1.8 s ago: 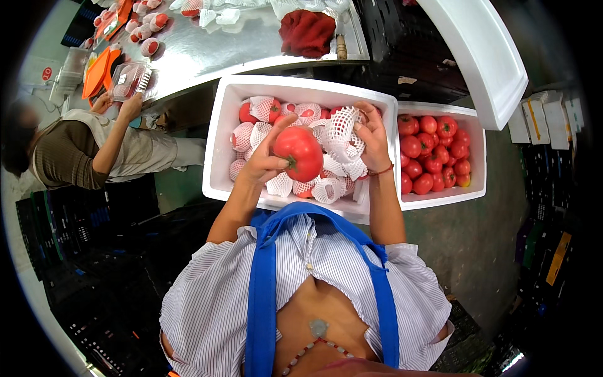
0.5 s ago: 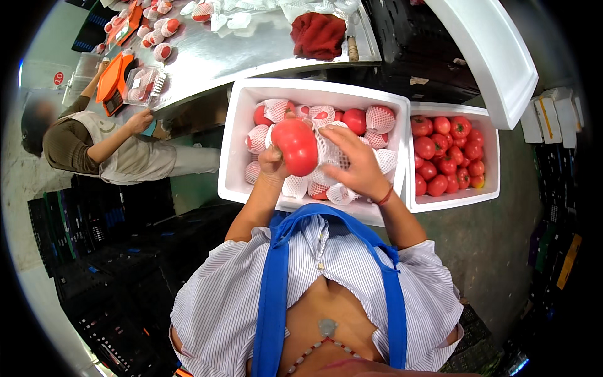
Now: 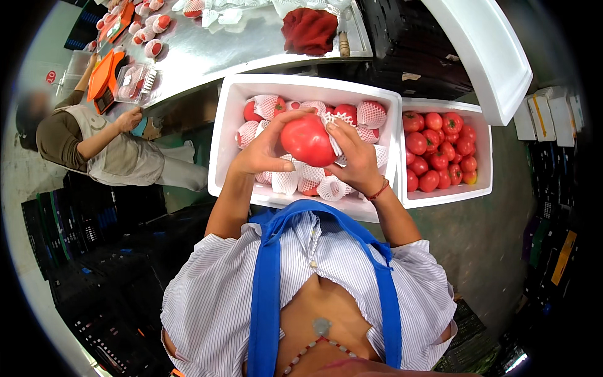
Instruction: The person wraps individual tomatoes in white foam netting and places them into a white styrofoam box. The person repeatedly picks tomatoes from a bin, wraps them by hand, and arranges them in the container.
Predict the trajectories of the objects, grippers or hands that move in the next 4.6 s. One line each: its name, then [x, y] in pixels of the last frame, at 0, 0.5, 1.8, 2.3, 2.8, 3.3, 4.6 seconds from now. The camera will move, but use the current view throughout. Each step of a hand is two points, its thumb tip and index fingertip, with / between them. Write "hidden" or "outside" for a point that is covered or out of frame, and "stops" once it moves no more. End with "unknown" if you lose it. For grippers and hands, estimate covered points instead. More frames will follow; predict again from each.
large red tomato: [308, 139] [317, 135] [310, 146] [302, 141] [327, 155] [327, 148] [327, 126]
white foam net sleeve: [336, 132] [339, 125] [333, 126] [341, 133] [343, 126] hidden [321, 124]
left hand: [298, 165]/[307, 110] [309, 126]/[315, 108] [312, 164]/[304, 127] [300, 155]/[292, 119] [309, 142]/[326, 139] [328, 129]/[336, 133] [321, 136]/[310, 112]
right hand: [326, 159]/[328, 127] [331, 154]/[333, 123] [328, 159]/[327, 122] [346, 144]/[341, 108] [356, 143]/[346, 107] [344, 146]/[346, 131] [356, 133]/[356, 126]

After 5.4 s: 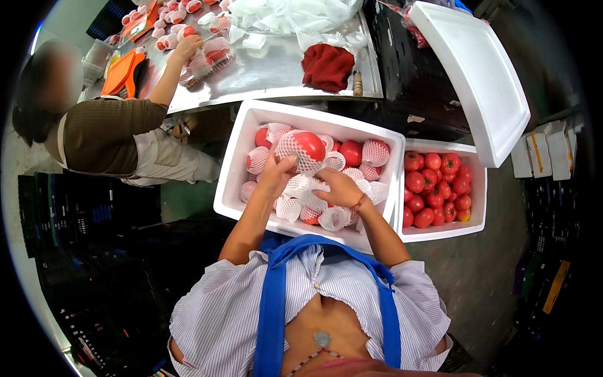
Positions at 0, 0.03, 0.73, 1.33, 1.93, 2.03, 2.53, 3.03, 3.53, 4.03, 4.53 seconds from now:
large red tomato: [302, 150] [300, 151] [279, 134] [253, 102] [203, 52] [202, 45] [206, 45] [206, 45] [206, 45] [206, 45] hidden
white foam net sleeve: [296, 153] [294, 153] [278, 133] [249, 102] [202, 51] [202, 44] [206, 45] [206, 45] [206, 45] [206, 45] hidden
left hand: [295, 159]/[291, 137] [296, 161]/[287, 135] [256, 122]/[268, 120] [258, 103]/[264, 94] [200, 52]/[203, 54] [205, 54]/[204, 58] [235, 68]/[240, 67] [305, 148]/[321, 144] [384, 203]/[402, 195] [474, 240]/[472, 239] [479, 203]/[480, 211]
right hand: [322, 183]/[325, 163] [323, 185]/[325, 158] [294, 142]/[292, 132] [268, 112]/[277, 99] [327, 179]/[327, 176] [325, 179]/[325, 175] [326, 183]/[313, 194] [391, 216]/[366, 205] [435, 231]/[419, 225] [465, 293]/[465, 289] [512, 207]/[511, 205]

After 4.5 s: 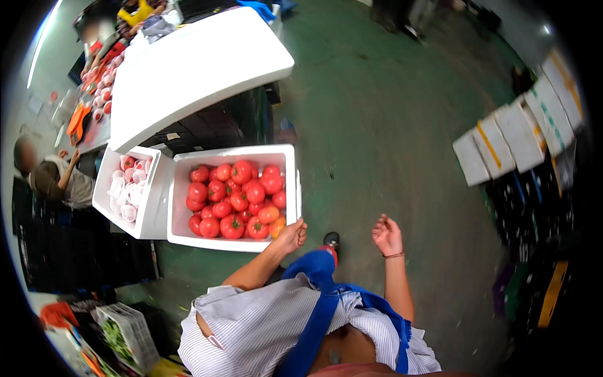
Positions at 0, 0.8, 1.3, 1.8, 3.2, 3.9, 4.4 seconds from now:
white styrofoam lid: [193, 74] [196, 84] outside outside outside outside outside
left hand: [300, 217]/[304, 228] [257, 111]/[242, 111] [324, 12]/[311, 14] [337, 4]/[337, 6] outside outside outside
right hand: [388, 220]/[384, 217] [383, 103]/[382, 104] [352, 19]/[340, 20] [390, 13]/[382, 15] outside outside outside

